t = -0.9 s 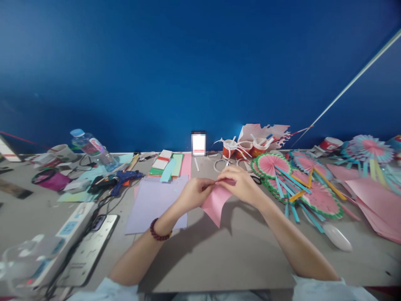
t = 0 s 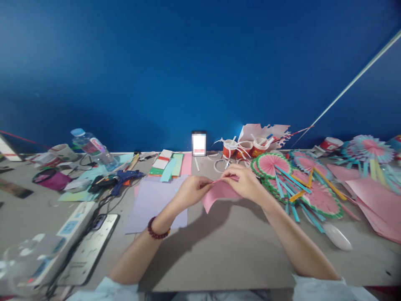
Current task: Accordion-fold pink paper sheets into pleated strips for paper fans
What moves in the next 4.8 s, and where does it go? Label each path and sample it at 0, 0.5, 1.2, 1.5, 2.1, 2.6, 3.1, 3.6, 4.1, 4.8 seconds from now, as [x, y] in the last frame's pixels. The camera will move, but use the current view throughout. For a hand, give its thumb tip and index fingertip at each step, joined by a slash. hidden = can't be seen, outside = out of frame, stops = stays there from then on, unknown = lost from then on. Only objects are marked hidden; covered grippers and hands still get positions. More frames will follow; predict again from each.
pink paper sheet with blue edges: [220, 190] [218, 191] [221, 190] [221, 190] [219, 190] [220, 190] [221, 196] [216, 202] [214, 205] [209, 164]
left hand: [214, 184]/[216, 191] [214, 185]/[217, 190] [213, 184]/[216, 184] [212, 182]/[216, 184] [215, 185]/[218, 171] [214, 180]/[213, 172] [212, 180]/[215, 172] [207, 176]/[207, 167] [207, 174]/[208, 164] [202, 186]/[209, 183]
right hand: [223, 177]/[222, 181] [218, 181]/[217, 183] [222, 176]/[221, 180] [222, 176]/[221, 180] [220, 181]/[221, 184] [222, 178]/[221, 182] [218, 180]/[218, 185] [216, 182]/[215, 186] [214, 184]/[214, 186] [218, 170]/[225, 161]

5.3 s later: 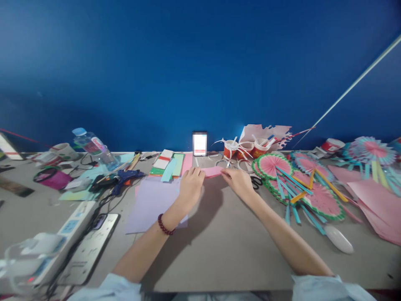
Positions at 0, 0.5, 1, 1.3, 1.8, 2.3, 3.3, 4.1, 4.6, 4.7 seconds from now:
pink paper sheet with blue edges: [211, 171] [211, 181] [210, 182] [210, 180] [212, 180] [212, 195] [216, 201] [218, 202] stops
left hand: [195, 179]/[203, 179] [198, 190]/[200, 190] [200, 188]/[201, 188] [209, 190]/[213, 186] [207, 178]/[212, 177] [211, 179]/[213, 185] [217, 178]/[223, 183] [219, 179]/[223, 185] [219, 182]/[223, 186] [219, 182]/[222, 188]
right hand: [224, 175]/[221, 173] [223, 185]/[221, 188] [222, 185]/[221, 187] [222, 184]/[221, 187] [220, 177]/[218, 175] [221, 179]/[218, 171] [220, 177]/[218, 169] [222, 176]/[221, 168] [222, 180]/[222, 177] [222, 179]/[222, 177]

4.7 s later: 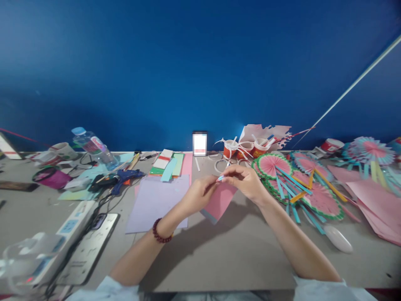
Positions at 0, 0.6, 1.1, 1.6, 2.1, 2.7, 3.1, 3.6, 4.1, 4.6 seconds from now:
pink paper sheet with blue edges: [219, 200] [220, 203] [220, 202] [219, 181] [217, 178] [215, 184] [211, 185] stops
left hand: [219, 182]/[222, 188] [219, 180]/[222, 190] [218, 182]/[219, 192] [213, 182]/[213, 186] [211, 179]/[212, 181] [212, 180]/[214, 178] [212, 182]/[212, 184] [212, 183]/[211, 182] [210, 181]/[209, 181] [210, 182]/[208, 184]
right hand: [222, 179]/[222, 177] [221, 178]/[221, 175] [221, 178]/[220, 179] [221, 181]/[217, 179] [218, 178]/[217, 178] [224, 174]/[223, 175] [222, 176]/[221, 178] [216, 181]/[214, 183] stops

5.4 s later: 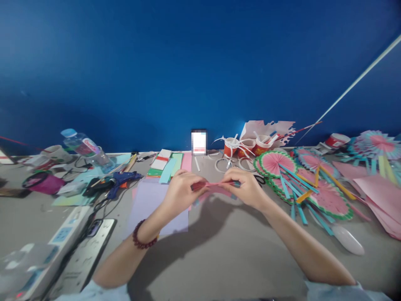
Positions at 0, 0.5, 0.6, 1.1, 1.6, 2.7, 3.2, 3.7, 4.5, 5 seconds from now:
pink paper sheet with blue edges: [214, 189] [214, 187] [214, 187] [213, 184] [211, 189] [219, 195] [218, 201] [216, 195] [215, 200] [212, 202]
left hand: [211, 188]/[206, 189] [211, 186]/[205, 188] [211, 185]/[205, 187] [209, 183]/[203, 189] [213, 187]/[207, 193] [210, 184]/[209, 183] [212, 187]/[210, 180] [210, 183]/[209, 179] [210, 185]/[208, 184] [212, 190]/[212, 189]
right hand: [219, 184]/[221, 187] [219, 183]/[221, 187] [219, 183]/[221, 186] [218, 184]/[218, 185] [215, 188]/[212, 186] [221, 185]/[219, 189] [218, 186]/[213, 188] [219, 186]/[213, 187] [218, 184]/[212, 186] [215, 186]/[210, 188]

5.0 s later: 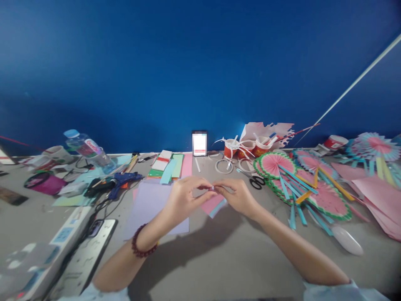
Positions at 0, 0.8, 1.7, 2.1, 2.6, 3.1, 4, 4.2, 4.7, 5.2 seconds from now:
pink paper sheet with blue edges: [212, 202] [207, 205] [206, 209] [204, 211] [204, 212] stops
left hand: [213, 191]/[212, 190] [213, 191]/[216, 190] [215, 195]/[219, 195] [216, 195]/[218, 197] [216, 193]/[216, 196] [219, 196]/[219, 199] stops
right hand: [216, 187]/[210, 189] [220, 188]/[217, 189] [219, 193]/[217, 191] [218, 195]/[217, 192] [218, 196]/[217, 192] [218, 201]/[221, 195] [222, 197]/[224, 197] stops

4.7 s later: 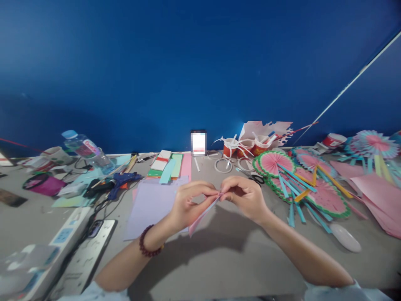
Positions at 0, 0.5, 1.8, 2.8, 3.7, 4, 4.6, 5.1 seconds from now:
pink paper sheet with blue edges: [203, 214] [203, 214] [203, 214] [208, 198] [214, 193] [209, 210] stops
left hand: [218, 197]/[220, 198] [218, 196]/[220, 197] [219, 196]/[220, 197] [219, 204]/[221, 189] [213, 192]/[217, 196] [215, 193]/[217, 190] [206, 180]/[204, 180] [208, 181]/[206, 181]
right hand: [221, 197]/[222, 196] [220, 197]/[222, 195] [220, 197]/[222, 195] [225, 193]/[221, 195] [222, 191]/[217, 197] [218, 191]/[216, 196] [215, 193]/[213, 189] [214, 196]/[212, 194]

